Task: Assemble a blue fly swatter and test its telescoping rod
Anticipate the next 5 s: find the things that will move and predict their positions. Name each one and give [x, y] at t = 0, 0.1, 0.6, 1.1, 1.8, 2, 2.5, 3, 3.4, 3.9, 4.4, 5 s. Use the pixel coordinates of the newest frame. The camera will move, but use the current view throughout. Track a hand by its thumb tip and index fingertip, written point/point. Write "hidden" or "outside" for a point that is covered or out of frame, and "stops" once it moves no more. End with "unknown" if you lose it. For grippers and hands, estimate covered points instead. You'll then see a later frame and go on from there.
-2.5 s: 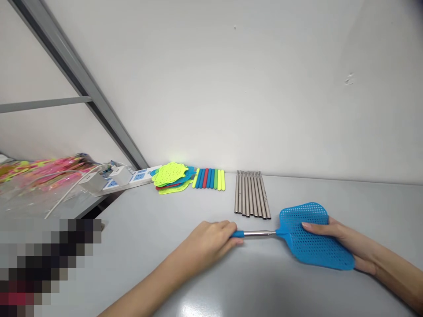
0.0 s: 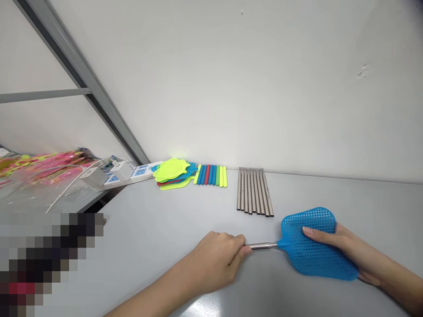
blue telescoping fly swatter: [280, 245] [280, 244] [280, 243] [279, 234] [282, 230] [281, 230] [283, 234] [285, 235] [281, 246] [281, 241] [266, 211] [229, 200]
left hand: [247, 248]/[237, 261] [248, 248]/[237, 261] [249, 247]/[238, 261] [242, 238]/[234, 246] [240, 235]/[231, 239] [241, 235]/[232, 240] [239, 237]/[230, 243] [235, 236]/[231, 243] [251, 255]/[246, 262] [260, 262]/[250, 276] [252, 231]/[253, 246] [247, 229]/[244, 224]
right hand: [303, 229]/[298, 231] [303, 229]/[299, 231] [303, 226]/[296, 227] [306, 219]/[291, 217] [307, 217]/[297, 217] [307, 216]/[297, 217] [307, 219]/[304, 222] [307, 219]/[303, 223] [305, 225]/[299, 229] [319, 204]/[301, 210] [305, 212]/[288, 212] [304, 218]/[284, 220]

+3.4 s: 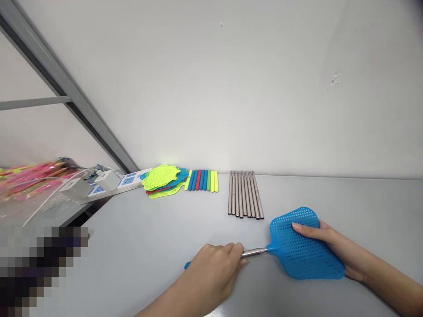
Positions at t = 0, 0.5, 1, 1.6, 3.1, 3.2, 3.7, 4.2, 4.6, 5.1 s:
blue telescoping fly swatter: [270, 248] [270, 244] [254, 215] [217, 206] [206, 244] [205, 244] [211, 234] [235, 249] [237, 248] [243, 250]
left hand: [241, 260]/[237, 268] [249, 268]/[240, 283] [240, 237]/[243, 252] [236, 235]/[233, 230] [204, 224]/[197, 255] [205, 224]/[198, 255] [210, 217]/[226, 230] [230, 242]/[225, 259] [237, 235]/[228, 262] [242, 237]/[236, 266]
right hand: [292, 226]/[287, 231] [305, 204]/[289, 210] [292, 213]/[277, 214] [291, 219]/[273, 222] [261, 283]/outside [262, 279]/outside [272, 263]/[282, 313] [268, 268]/[256, 278] [273, 266]/[254, 272] [275, 268]/[267, 280]

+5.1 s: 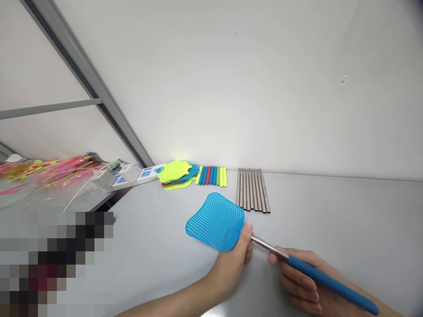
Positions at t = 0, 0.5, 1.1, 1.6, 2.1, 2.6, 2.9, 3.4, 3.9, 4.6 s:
blue telescoping fly swatter: [250, 235] [246, 231] [254, 232] [252, 224] [252, 225] [256, 227] [257, 227] [257, 225] [257, 223] [258, 221]
left hand: [249, 224]/[243, 248] [245, 221]/[243, 243] [253, 219]/[252, 244] [251, 212]/[253, 240] [253, 213]/[262, 242] [255, 216]/[261, 242] [257, 216]/[259, 242] [257, 213]/[251, 239] [259, 214]/[252, 237] [282, 259]/[286, 258]
right hand: [278, 252]/[271, 260] [276, 247]/[267, 248] [275, 237]/[266, 238] [270, 219]/[268, 245] [255, 219]/[262, 239] [258, 221]/[264, 241] [259, 221]/[267, 240] [262, 220]/[269, 237] [263, 219]/[270, 238] [266, 215]/[267, 233]

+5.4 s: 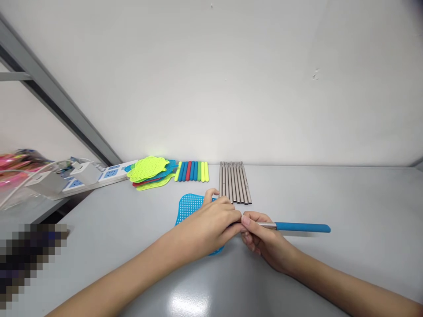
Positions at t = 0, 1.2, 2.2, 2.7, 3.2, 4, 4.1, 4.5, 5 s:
left hand: [245, 225]/[238, 235] [244, 220]/[238, 229] [243, 221]/[232, 228] stops
right hand: [242, 217]/[249, 234] [246, 216]/[255, 229] [246, 215]/[256, 229] stops

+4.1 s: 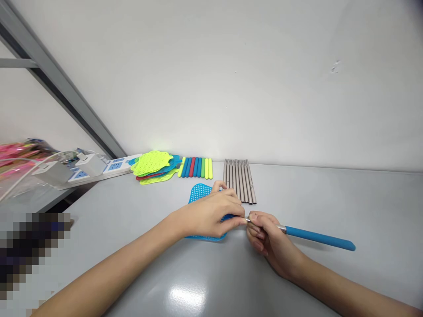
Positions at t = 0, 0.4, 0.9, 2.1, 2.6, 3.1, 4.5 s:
left hand: [244, 223]/[235, 229] [244, 222]/[236, 229] [244, 222]/[235, 228] [241, 221]/[230, 227] [246, 220]/[235, 225] [246, 218]/[240, 223] [242, 213]/[243, 219]

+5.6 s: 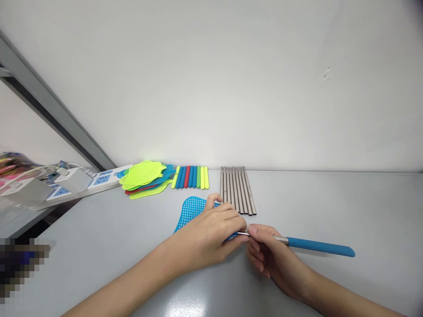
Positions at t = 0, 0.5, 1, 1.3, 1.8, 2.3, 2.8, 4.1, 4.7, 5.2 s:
blue telescoping fly swatter: [240, 233] [239, 237] [238, 243] [241, 240] [246, 230] [245, 236] [242, 235] [242, 233] [241, 229] [246, 229]
left hand: [246, 239]/[243, 241] [233, 240]/[230, 244] [234, 241]/[234, 255] [241, 239]/[243, 249] [234, 222]/[236, 228] [232, 228]/[235, 234] [236, 235]/[240, 240] [240, 234]/[235, 243] [237, 230]/[233, 237] [244, 232]/[238, 238]
right hand: [250, 228]/[259, 250] [249, 231]/[259, 254] [246, 235]/[259, 263] [245, 233]/[257, 259] [257, 224]/[264, 252] [256, 227]/[266, 258] [255, 224]/[264, 257] [248, 229]/[261, 249] [250, 228]/[263, 245] [254, 227]/[269, 244]

